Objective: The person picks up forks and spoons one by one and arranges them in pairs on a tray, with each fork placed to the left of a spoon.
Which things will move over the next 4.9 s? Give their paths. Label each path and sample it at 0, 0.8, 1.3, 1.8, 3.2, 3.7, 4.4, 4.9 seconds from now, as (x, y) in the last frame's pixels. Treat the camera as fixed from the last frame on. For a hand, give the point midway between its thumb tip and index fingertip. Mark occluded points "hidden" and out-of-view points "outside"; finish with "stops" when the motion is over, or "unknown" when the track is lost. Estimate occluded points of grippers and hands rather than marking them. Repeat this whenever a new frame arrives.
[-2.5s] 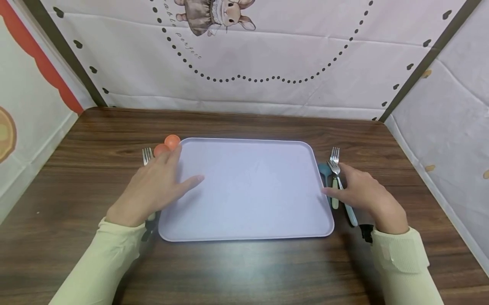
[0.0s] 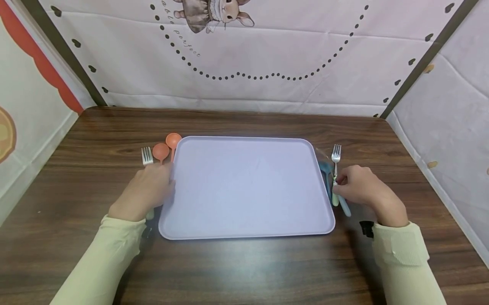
fork with light blue handle: (335, 182) (322, 183) (318, 182) (307, 183) (300, 183) (301, 183) (293, 184) (290, 185)
right hand: (326, 186) (312, 184) (309, 182) (298, 184) (292, 185) (293, 186) (283, 191) (278, 190)

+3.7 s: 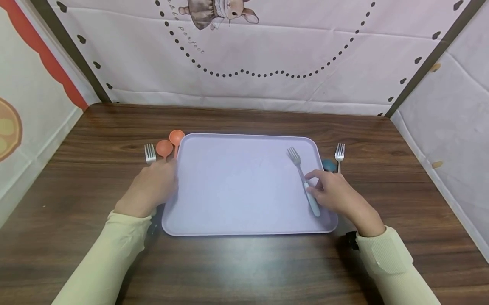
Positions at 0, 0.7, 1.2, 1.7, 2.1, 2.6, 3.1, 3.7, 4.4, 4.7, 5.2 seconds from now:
fork with light blue handle: (304, 181) (296, 183) (294, 183) stops
right hand: (296, 184) (286, 189) (281, 189) (280, 187) (286, 186) (293, 184) (300, 180) (311, 177) (319, 179) (319, 179) (323, 187)

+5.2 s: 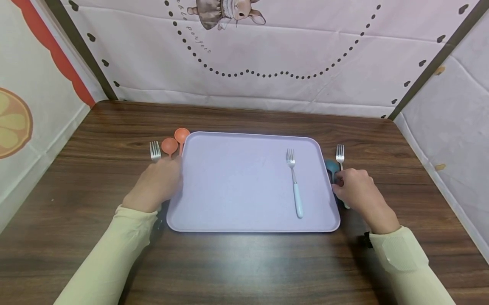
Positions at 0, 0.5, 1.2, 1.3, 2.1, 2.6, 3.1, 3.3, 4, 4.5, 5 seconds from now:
dark teal spoon: (335, 189) (336, 189) (338, 189) (338, 188) (335, 184) (331, 183) (326, 184) (324, 184) (320, 185) (315, 186) (314, 186)
right hand: (326, 187) (327, 188) (327, 186) (327, 185) (325, 182) (320, 181) (315, 181) (313, 182) (309, 181) (307, 182) (305, 181)

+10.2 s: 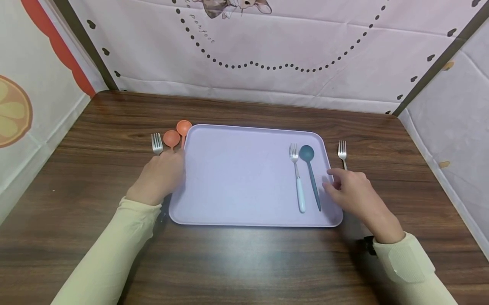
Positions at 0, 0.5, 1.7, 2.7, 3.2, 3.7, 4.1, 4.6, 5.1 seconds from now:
fork with light green handle: (347, 172) (347, 172) (347, 172) (347, 173) (346, 173) (342, 170) (339, 169) (336, 168) (333, 168)
right hand: (315, 178) (319, 180) (331, 180) (341, 188) (339, 182) (334, 180) (331, 180) (329, 181) (326, 179)

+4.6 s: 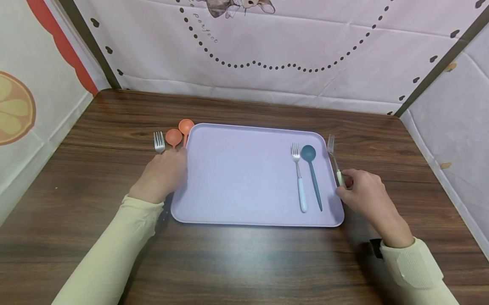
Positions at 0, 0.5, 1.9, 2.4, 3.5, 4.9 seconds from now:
fork with light green handle: (338, 169) (335, 169) (319, 167) (311, 167) (292, 170) (265, 177)
right hand: (331, 181) (327, 179) (312, 176) (305, 178) (287, 180) (261, 187)

